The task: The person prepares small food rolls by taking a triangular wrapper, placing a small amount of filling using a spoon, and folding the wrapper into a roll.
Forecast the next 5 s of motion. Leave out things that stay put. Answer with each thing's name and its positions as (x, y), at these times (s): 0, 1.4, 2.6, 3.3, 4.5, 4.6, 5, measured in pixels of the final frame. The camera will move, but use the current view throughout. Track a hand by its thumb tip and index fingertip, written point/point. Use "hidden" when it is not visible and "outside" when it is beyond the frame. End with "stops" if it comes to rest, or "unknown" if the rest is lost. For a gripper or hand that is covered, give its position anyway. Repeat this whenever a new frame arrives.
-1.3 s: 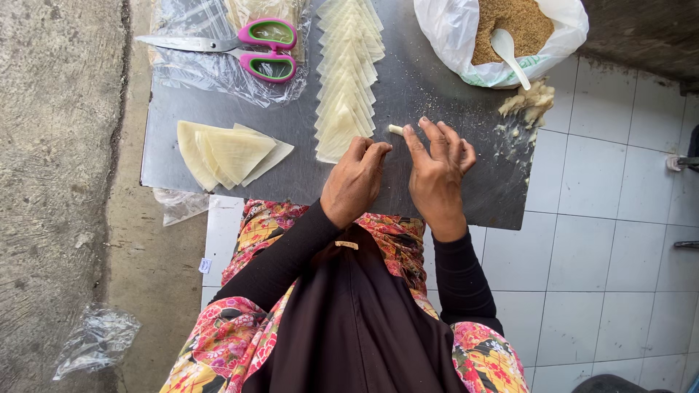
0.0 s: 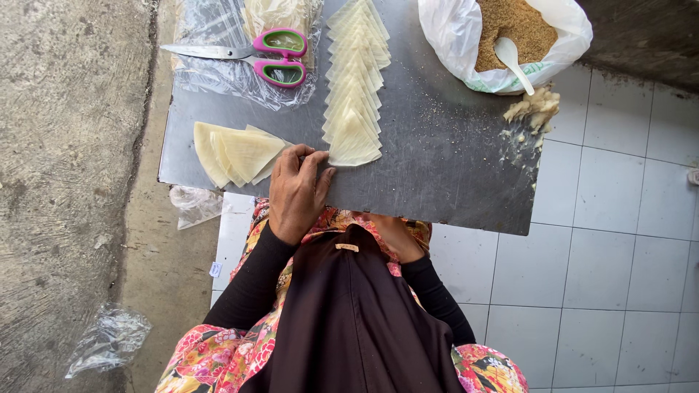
white plastic spoon: (512, 61) (512, 61) (516, 49) (515, 58) (404, 175) (403, 175) (429, 161)
pale triangular pastry wrapper: (354, 144) (416, 150) (393, 169) stops
left hand: (332, 170)/(323, 152) (344, 163)/(340, 148) (361, 186)/(373, 175) stops
right hand: (356, 209)/(351, 205) (414, 165)/(418, 158) (523, 66)/(529, 63) (531, 67)/(527, 71) (427, 188)/(426, 186) (428, 190)/(425, 187) (452, 180)/(456, 174)

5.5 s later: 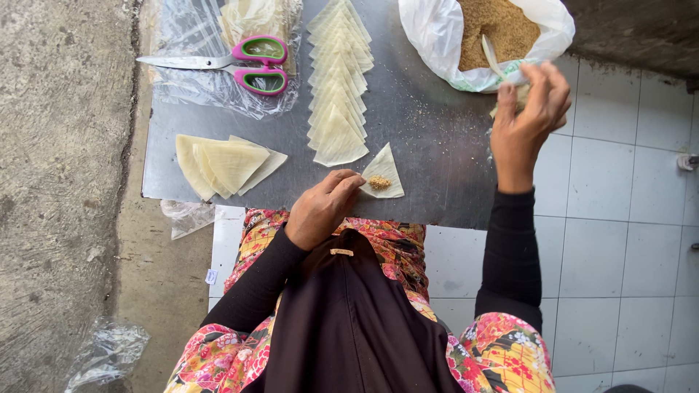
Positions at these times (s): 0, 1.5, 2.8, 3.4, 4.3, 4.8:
left hand: (357, 193)/(361, 179) (366, 191)/(366, 176) (366, 190)/(369, 175) (360, 198)/(372, 176) (362, 192)/(371, 175) (371, 174)/(369, 164)
right hand: (505, 91)/(515, 76) (375, 195)/(387, 180) (375, 195)/(377, 187) (377, 191)/(379, 181) (379, 184)/(378, 177) (383, 171)/(384, 165)

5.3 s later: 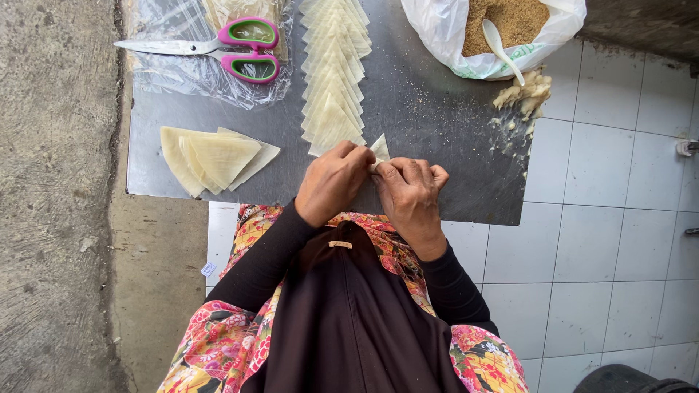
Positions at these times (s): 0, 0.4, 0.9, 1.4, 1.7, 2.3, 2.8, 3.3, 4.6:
left hand: (366, 168)/(367, 159) (363, 174)/(364, 166) (368, 162)/(366, 155) (365, 165)/(368, 154) (366, 161)/(365, 154) (364, 163)/(369, 146) (352, 163)/(355, 142) (341, 158)/(346, 143) (312, 157)/(313, 142)
right hand: (377, 176)/(380, 168) (376, 170)/(378, 163) (376, 166)/(380, 158) (376, 164)/(381, 156) (376, 163)/(380, 155) (379, 159)/(381, 153) (389, 161)/(380, 134) (379, 153)/(384, 137) (351, 197)/(351, 181)

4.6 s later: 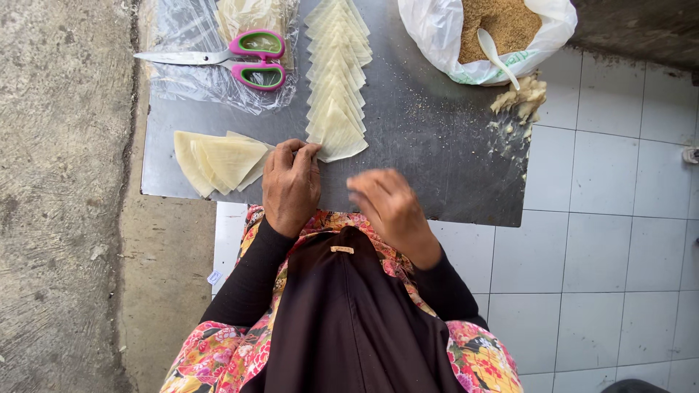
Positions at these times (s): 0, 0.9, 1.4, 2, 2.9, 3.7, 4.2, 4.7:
white plastic spoon: (494, 55) (494, 55) (494, 55) (493, 55) (506, 49) (403, 159) (386, 167) (419, 142)
pale triangular pastry wrapper: (340, 139) (434, 130) (379, 158) (381, 164) stops
left hand: (313, 160)/(314, 145) (322, 162)/(315, 141) (351, 184)/(360, 168) (354, 185)/(361, 170) (355, 184)/(359, 171) (352, 185)/(357, 170) (350, 181)/(355, 163) (354, 180)/(356, 163)
right hand: (351, 198)/(351, 182) (428, 149)/(430, 148) (373, 191)/(376, 177) (496, 79)/(509, 76) (520, 65)/(520, 68) (424, 168)/(424, 166) (412, 178)/(410, 174) (438, 157)/(443, 152)

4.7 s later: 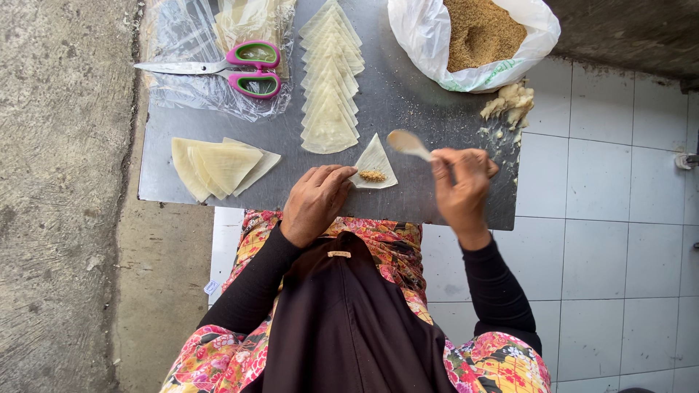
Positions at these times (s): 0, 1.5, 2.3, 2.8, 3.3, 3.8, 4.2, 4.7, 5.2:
white plastic spoon: (413, 146) (485, 59) stops
pale triangular pastry wrapper: (374, 168) (374, 170) (373, 164) (374, 163) (375, 157) (375, 160) (375, 157) stops
left hand: (350, 185)/(352, 168) (360, 187)/(362, 176) (361, 192)/(366, 175) (359, 190)/(369, 173) (367, 177)/(366, 167) (366, 163)/(364, 156) (367, 172)/(364, 166) (366, 163)/(363, 157) (365, 160)/(361, 152)
right hand: (433, 161)/(437, 156) (379, 187)/(380, 180) (371, 194)/(374, 178) (372, 193)/(374, 177) (377, 169)/(380, 161) (377, 169)/(380, 161) (373, 171)/(376, 164) (374, 174)/(378, 165) (374, 166)/(377, 159)

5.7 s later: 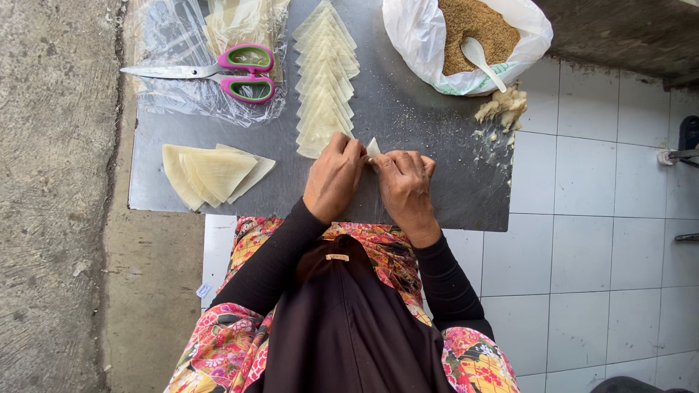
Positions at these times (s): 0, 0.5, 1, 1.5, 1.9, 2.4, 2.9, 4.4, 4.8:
pale triangular pastry wrapper: (371, 154) (371, 147) (373, 135) (372, 168) hidden hidden hidden hidden hidden
pale triangular pastry wrapper: (321, 131) (321, 131) (321, 131) (321, 131) (321, 131) (321, 131) (318, 133) (373, 171) (370, 173)
left hand: (363, 159)/(358, 152) (361, 157)/(362, 145) (359, 149)/(357, 140) (302, 145)/(297, 133) (312, 149)/(297, 134) (312, 149)/(300, 132) (317, 150)/(303, 131) (352, 192)/(358, 177) (363, 199)/(356, 178)
right hand: (374, 166)/(373, 157) (386, 168)/(380, 141) (399, 139)/(391, 112) (379, 175)/(378, 168) (366, 226)/(364, 222) (336, 245)/(331, 228) (328, 152)/(337, 144) (467, 116)/(476, 110) (484, 74)/(498, 70)

